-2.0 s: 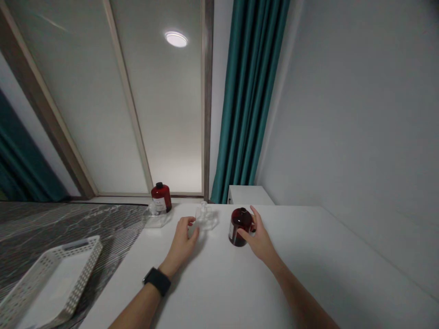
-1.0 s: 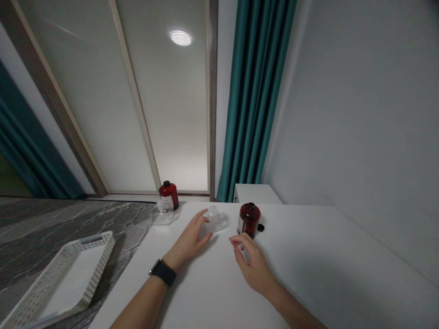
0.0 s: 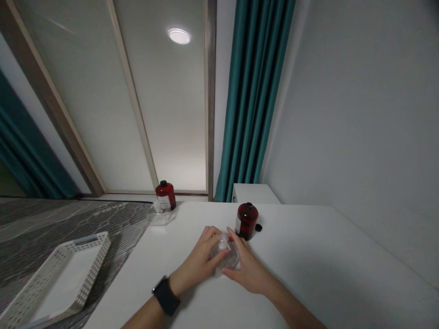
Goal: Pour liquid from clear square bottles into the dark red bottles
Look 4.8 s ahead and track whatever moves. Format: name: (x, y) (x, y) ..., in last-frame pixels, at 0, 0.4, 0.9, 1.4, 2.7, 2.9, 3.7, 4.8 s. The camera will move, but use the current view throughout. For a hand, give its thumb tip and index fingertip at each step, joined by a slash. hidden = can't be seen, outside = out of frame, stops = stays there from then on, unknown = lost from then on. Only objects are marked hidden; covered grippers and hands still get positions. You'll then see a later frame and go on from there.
clear square bottle: (227, 257) (227, 256) (228, 252) (225, 251) (224, 248) (225, 247) (225, 248) (228, 251)
white pump dispenser head: (224, 240) (224, 241) (224, 241) (222, 240) (230, 235) (228, 235) (230, 236) (242, 242)
left hand: (228, 250)/(232, 243) (229, 250)/(231, 247) (228, 249)/(231, 244) (229, 246)/(223, 244) (224, 248)/(221, 231) (223, 246)/(220, 223) (223, 250)/(222, 244) (232, 265)/(229, 236)
right hand: (225, 270)/(227, 228) (224, 270)/(230, 225) (227, 265)/(232, 223) (223, 262)/(234, 224) (226, 261)/(237, 221) (226, 260)/(237, 221) (225, 259)/(236, 222) (237, 247)/(240, 223)

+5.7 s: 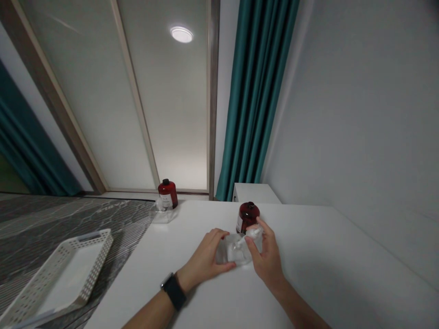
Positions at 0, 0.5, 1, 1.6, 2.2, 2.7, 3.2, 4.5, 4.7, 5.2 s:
white pump dispenser head: (254, 233) (259, 229) (258, 230) (265, 227) (269, 222) (274, 225) (271, 223) (279, 222) stops
left hand: (233, 266)/(232, 238) (233, 266)/(231, 238) (230, 263)/(230, 238) (229, 262)/(230, 239) (229, 262)/(230, 238) (228, 260)/(230, 237) (228, 261)/(230, 237) (228, 260)/(231, 237) (228, 260)/(230, 237) (223, 253)/(225, 233)
right hand: (248, 237)/(255, 220) (255, 230)/(264, 215) (253, 230)/(261, 217) (259, 225)/(266, 214) (267, 217)/(268, 206) (269, 225)/(267, 213) (269, 226)/(268, 216) (275, 222)/(275, 214) (280, 215)/(277, 210) (276, 212)/(263, 208)

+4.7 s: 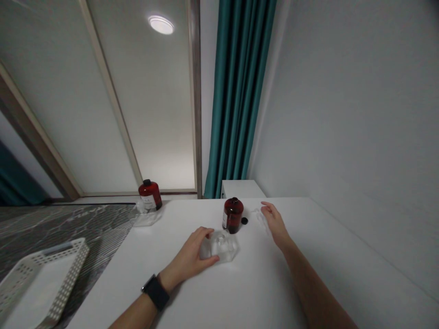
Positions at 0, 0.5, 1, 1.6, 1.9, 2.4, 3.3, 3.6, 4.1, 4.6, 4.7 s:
clear square bottle: (220, 247) (214, 242) (208, 230) (208, 230) (208, 230) (209, 230) (207, 230) (208, 230) (207, 230) (209, 238) (209, 239)
dark red bottle: (233, 216) (233, 216) (233, 216) (232, 222) (233, 225) (235, 232) (233, 235) (231, 239) (230, 239) (232, 233) (231, 232)
left hand: (213, 256)/(215, 233) (209, 250)/(210, 230) (204, 236)/(198, 220) (203, 237)/(199, 220) (204, 236)/(199, 220) (204, 236)/(199, 220) (204, 236)/(199, 220) (204, 236)/(199, 220) (204, 237)/(199, 220) (206, 245)/(204, 224) (208, 247)/(204, 223)
right hand: (262, 208)/(260, 203) (258, 206)/(246, 203) (244, 214)/(243, 203) (239, 218)/(239, 204) (239, 225)/(238, 208) (241, 225)/(239, 211) (227, 239)/(232, 213) (231, 246)/(228, 214) (223, 245)/(228, 220) (225, 239)/(233, 214) (224, 240)/(230, 216)

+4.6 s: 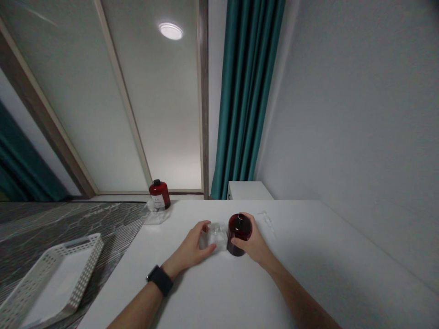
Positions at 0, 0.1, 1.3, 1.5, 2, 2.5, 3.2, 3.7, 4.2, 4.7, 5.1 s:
clear square bottle: (216, 238) (216, 239) (212, 236) (212, 235) (215, 237) (213, 244) (210, 250) (213, 252) stops
dark red bottle: (239, 234) (238, 233) (237, 239) (241, 237) (239, 236) (236, 235) (235, 245) (236, 248) stops
left hand: (213, 245)/(211, 224) (215, 247)/(211, 223) (217, 242)/(209, 219) (216, 243)/(206, 217) (221, 248)/(214, 215) (214, 260)/(211, 226) (212, 264)/(210, 234) (214, 268)/(212, 235) (213, 266)/(212, 233) (211, 267)/(216, 231) (213, 266)/(215, 234)
right hand: (232, 240)/(240, 215) (231, 241)/(237, 217) (230, 241)/(238, 216) (233, 241)/(240, 216) (232, 240)/(239, 215) (228, 247)/(235, 217) (233, 264)/(228, 226) (234, 268)/(229, 226) (238, 266)/(230, 229) (239, 269)/(230, 230) (239, 269)/(229, 233)

